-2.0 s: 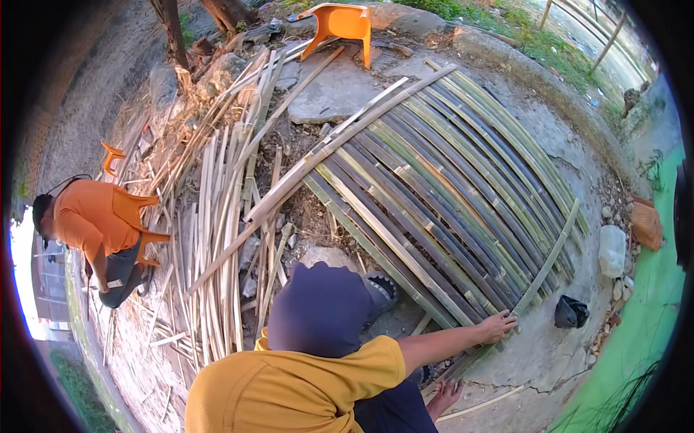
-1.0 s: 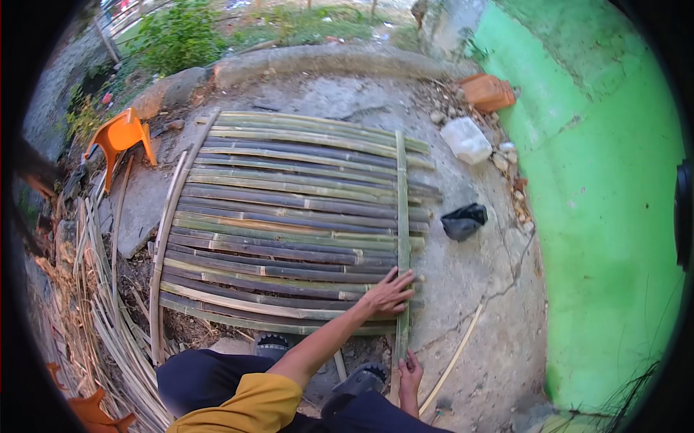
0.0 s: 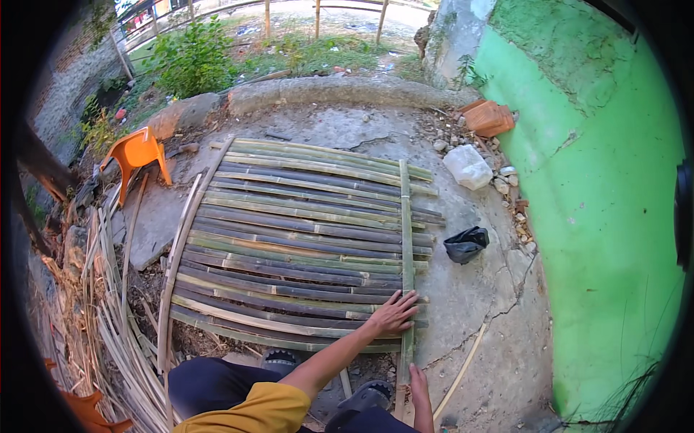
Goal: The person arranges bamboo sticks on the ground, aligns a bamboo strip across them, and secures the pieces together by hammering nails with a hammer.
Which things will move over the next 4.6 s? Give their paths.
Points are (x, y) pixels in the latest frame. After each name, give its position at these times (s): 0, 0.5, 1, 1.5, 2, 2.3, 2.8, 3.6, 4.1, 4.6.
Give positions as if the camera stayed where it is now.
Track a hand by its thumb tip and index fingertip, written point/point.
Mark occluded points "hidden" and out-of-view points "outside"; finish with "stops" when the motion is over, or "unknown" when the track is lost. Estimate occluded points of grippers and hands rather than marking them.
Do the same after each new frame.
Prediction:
long green bamboo strip: (408, 265) (412, 265) (404, 272) (404, 266) (415, 258) (451, 274) (453, 281) stops
bamboo slat panel: (304, 240) (304, 240) (304, 240) (304, 240) (304, 240) (304, 240) (304, 240) (230, 266) (288, 246) (339, 272)
left hand: (413, 320)/(417, 304) (413, 319)/(417, 303) (414, 320)/(414, 301) (388, 290)/(381, 266) (387, 253)/(381, 230) (386, 257)/(381, 235) (324, 235)/(324, 223) (178, 308)/(167, 307) (171, 306)/(178, 315) (157, 297)/(158, 294)
right hand: (414, 362)/(410, 362) (393, 366)/(399, 363) (392, 373)/(408, 362) (396, 365)/(419, 347) (411, 366)/(425, 350) (446, 375)/(461, 359) (409, 391)/(413, 384) (425, 366)/(428, 356) (410, 394)/(417, 391) (419, 408)/(427, 407)

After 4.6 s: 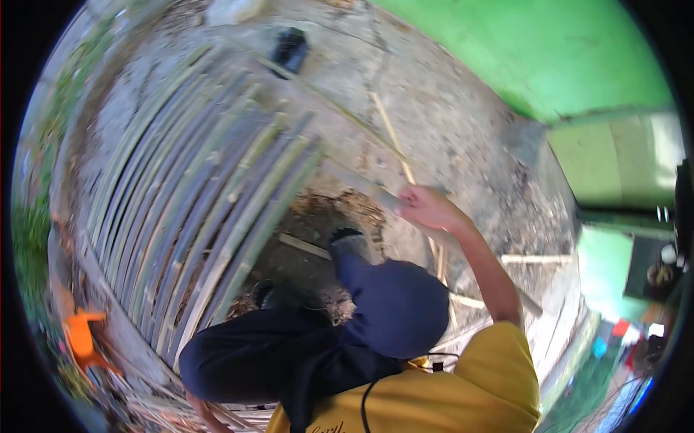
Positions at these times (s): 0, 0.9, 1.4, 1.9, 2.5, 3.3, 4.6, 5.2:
hammer with teal grip: hidden (453, 211) (340, 173) (335, 174) (326, 165) (316, 147) (373, 194) (392, 222)
bamboo slat panel: (195, 195) (180, 202) stops
left hand: (188, 376)/(188, 373) (187, 331)/(169, 334) (230, 232)/(200, 217) unknown
right hand: (395, 210)/(403, 202) (444, 205)/(450, 198) (328, 169)/(331, 164) (326, 173)/(331, 168) (312, 163)/(317, 155) (300, 140)/(306, 135) (355, 197)/(365, 190) (374, 221)/(381, 216)

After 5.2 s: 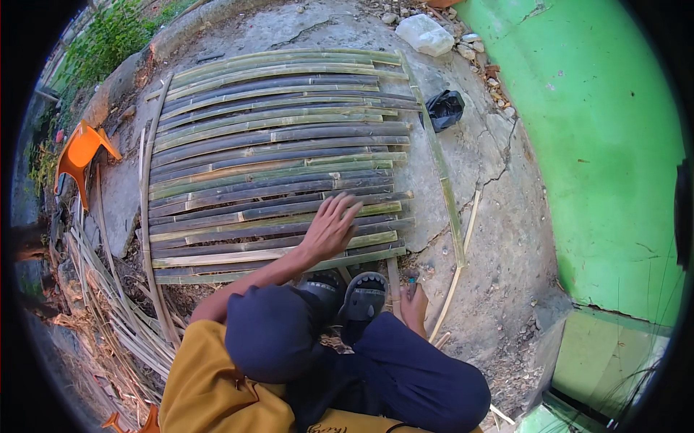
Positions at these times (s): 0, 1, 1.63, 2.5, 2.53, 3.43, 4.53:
hammer with teal grip: (412, 296) (402, 204) (393, 191) (394, 210) (392, 206) (397, 221) (398, 164)
left hand: (355, 226)/(360, 200) (357, 189)/(354, 161) stops
right hand: (402, 286)/(410, 286) (393, 200)/(397, 201) (387, 185)/(393, 186) (388, 206)/(394, 206) (388, 205)/(394, 206) (393, 216)/(397, 217) (386, 159)/(390, 164)

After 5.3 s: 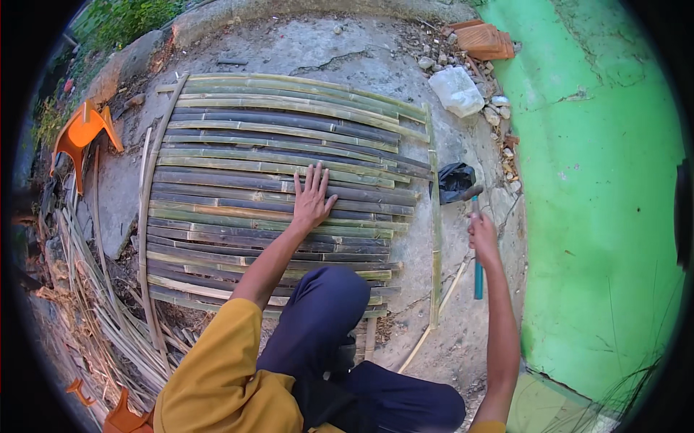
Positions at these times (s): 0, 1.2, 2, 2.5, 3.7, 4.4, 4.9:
hammer with teal grip: (477, 233) (393, 217) (392, 180) (405, 155) (391, 115) (407, 125) (438, 256)
left hand: (335, 191)/(325, 165) (330, 181)/(323, 153) (328, 180)/(321, 154) (352, 129)/(344, 104) unknown
right hand: (472, 211)/(465, 216) (388, 213)/(393, 212) (384, 176)/(392, 176) (401, 146)/(403, 155) (385, 110)/(389, 118) (401, 120)/(407, 129) (425, 252)/(439, 253)

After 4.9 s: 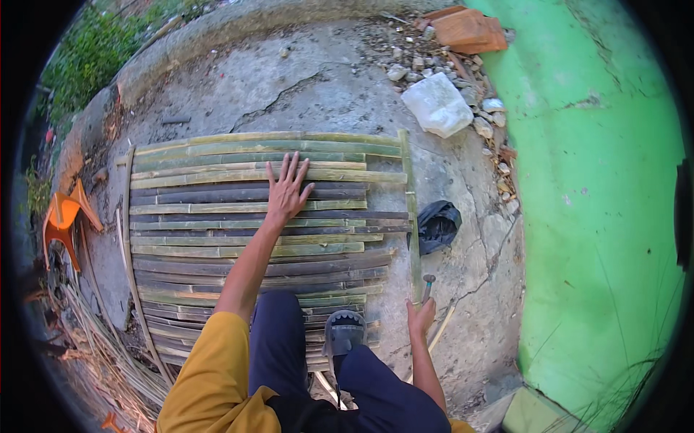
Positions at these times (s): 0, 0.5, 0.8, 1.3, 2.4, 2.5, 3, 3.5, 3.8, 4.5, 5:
long green bamboo strip: (414, 244) (416, 243) (413, 243) (428, 238) (351, 310) stops
hammer with teal grip: (424, 301) (437, 303) (447, 300) (441, 319) (391, 335) (384, 339) hidden hidden hidden (409, 355) (413, 361)
bamboo slat panel: (258, 253) (258, 253) (258, 253) (258, 253) (258, 253) (258, 253) (258, 253) (258, 253) (258, 253) (258, 253) (241, 247)
left hand: (314, 181)/(307, 156) (379, 243)/(380, 223) (415, 262)/(401, 248) (435, 263)/(427, 253) (278, 249)/(260, 221) (248, 258)/(220, 229) (239, 281)/(204, 243) (243, 279)/(206, 242) (240, 274)/(204, 239) (219, 298)/(194, 284) (215, 337)/(210, 341)
right hand: (410, 297)/(424, 298) (420, 298)/(435, 295) (425, 295)/(441, 294) (428, 307)/(439, 303) (378, 324)/(392, 321) (370, 323)/(385, 320) (359, 315)/(373, 313) (373, 307)/(384, 305) (415, 342)/(424, 342) (408, 335)/(419, 331) (377, 308)/(378, 301)

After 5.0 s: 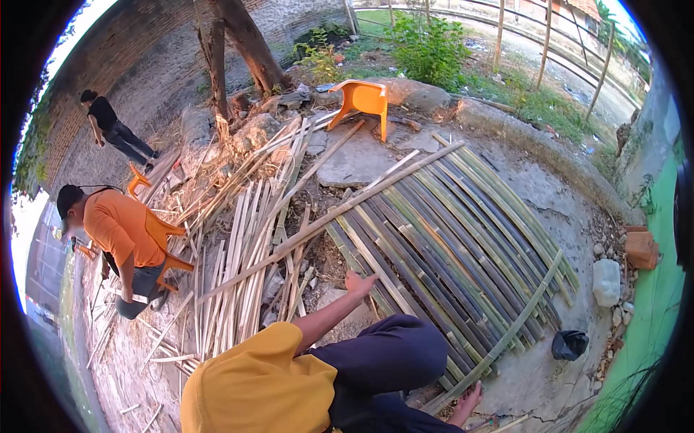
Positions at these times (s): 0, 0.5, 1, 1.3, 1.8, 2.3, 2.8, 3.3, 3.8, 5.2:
long green bamboo strip: (514, 330) (514, 330) (514, 330) (514, 330) (512, 341) (512, 356) (511, 343) (528, 399) (508, 368) (516, 338)
bamboo slat panel: (447, 258) (444, 253) (444, 269) (445, 270) (448, 274) stops
left hand: (375, 271)/(357, 270) (372, 276)/(367, 276) (351, 271)/(349, 267) (349, 280)/(347, 278) (360, 298)/(344, 293) (422, 305)/(431, 295) (417, 307)/(432, 288) (410, 351)/(438, 343) (416, 359)/(444, 354) (460, 362)/(485, 361)
right hand: (480, 376)/(478, 377) (477, 379)/(480, 384) (463, 391)/(472, 397) (451, 397)/(458, 402) (432, 392)/(453, 396) (422, 400)/(439, 406) (424, 394)/(439, 399) (424, 432)/outside (414, 411)/(431, 416) (434, 389)/(455, 394)

